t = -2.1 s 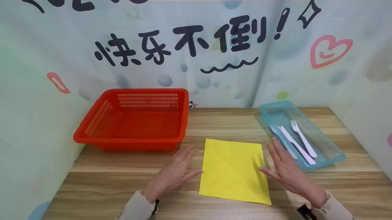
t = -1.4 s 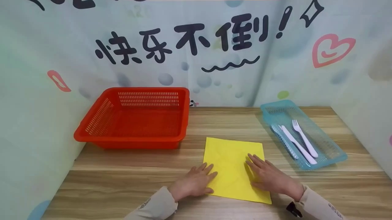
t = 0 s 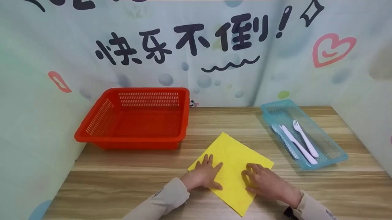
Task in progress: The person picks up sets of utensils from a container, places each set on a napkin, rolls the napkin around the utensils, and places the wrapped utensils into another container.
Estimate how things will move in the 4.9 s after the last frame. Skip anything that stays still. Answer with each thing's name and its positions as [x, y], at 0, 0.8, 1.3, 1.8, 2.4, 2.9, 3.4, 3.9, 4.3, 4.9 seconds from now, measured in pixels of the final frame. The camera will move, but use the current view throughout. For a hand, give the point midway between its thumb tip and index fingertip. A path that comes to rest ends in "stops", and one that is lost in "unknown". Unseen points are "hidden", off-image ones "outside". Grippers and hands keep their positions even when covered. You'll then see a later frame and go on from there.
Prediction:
white plastic spoon: [285, 141] [285, 141] [285, 141] [285, 141] [285, 141] [285, 141] [288, 142] [289, 137] [292, 121] [254, 118]
right hand: [244, 177] [249, 169] [250, 168] [253, 159] [283, 126] [285, 131] [289, 135] [291, 135] [288, 122] [256, 120]

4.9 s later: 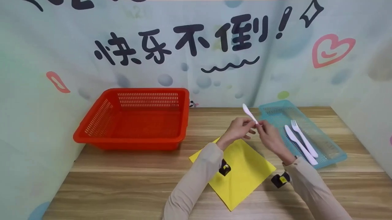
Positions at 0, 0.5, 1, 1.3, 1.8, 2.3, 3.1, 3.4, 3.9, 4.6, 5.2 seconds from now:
white plastic spoon: [254, 119] [232, 131] [222, 138] [221, 143] [222, 147] stops
left hand: [255, 119] [234, 131] [221, 133] [218, 136] [221, 142] [221, 143] [220, 143] [221, 143] [221, 143] [253, 123] [282, 130]
right hand: [255, 121] [231, 134] [223, 143] [223, 150] [224, 155] [225, 157] [226, 159] [225, 159] [224, 157] [265, 127] [297, 137]

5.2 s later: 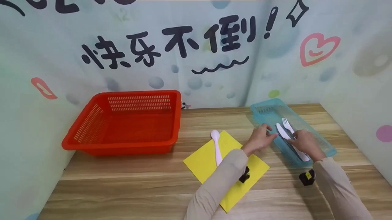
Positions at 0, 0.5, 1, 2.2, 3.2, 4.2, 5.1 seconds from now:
white plastic knife: [291, 142] [287, 141] [287, 139] [250, 123] [233, 142] [224, 147] [224, 147]
left hand: [273, 128] [275, 133] [278, 133] [250, 125] [231, 138] [220, 154] [223, 156]
right hand: [289, 135] [290, 138] [288, 138] [247, 122] [231, 139] [224, 142] [224, 157]

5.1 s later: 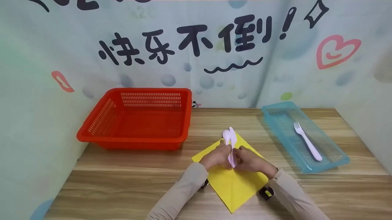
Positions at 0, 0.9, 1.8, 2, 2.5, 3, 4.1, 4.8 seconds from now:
white plastic fork: [307, 141] [307, 141] [307, 141] [307, 141] [311, 139] [310, 139] [300, 126] [260, 128]
left hand: [232, 156] [232, 155] [258, 134] [268, 132] [279, 128] [284, 139] [285, 131] [261, 130]
right hand: [232, 157] [231, 156] [263, 134] [279, 129] [300, 135] [301, 141] [295, 125] [258, 130]

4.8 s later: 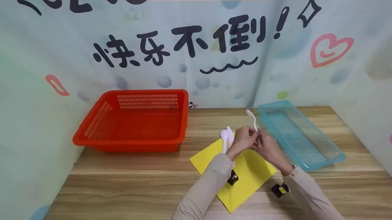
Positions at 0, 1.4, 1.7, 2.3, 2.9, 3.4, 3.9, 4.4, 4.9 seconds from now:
white plastic fork: [256, 128] [239, 148] [237, 148] [236, 148] [235, 148] [235, 148] [233, 145] stops
left hand: [257, 130] [230, 149] [229, 151] [232, 154] [232, 155] [231, 154] [218, 157] [215, 174] [214, 167]
right hand: [255, 129] [238, 145] [237, 142] [236, 153] [236, 155] [235, 153] [248, 165] [256, 175] [250, 179]

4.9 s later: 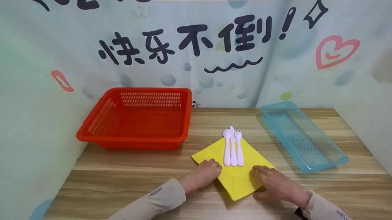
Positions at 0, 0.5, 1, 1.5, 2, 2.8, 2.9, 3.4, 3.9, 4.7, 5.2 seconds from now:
yellow napkin: [234, 167] [234, 166] [234, 155] stops
left hand: [216, 166] [210, 162] [210, 151] [206, 149] [226, 158] [237, 168] [237, 168] [239, 168] [242, 168] stops
right hand: [252, 179] [253, 168] [255, 158] [258, 155] [257, 156] [252, 150] [248, 152] [246, 160] [247, 162] [245, 169] [260, 170]

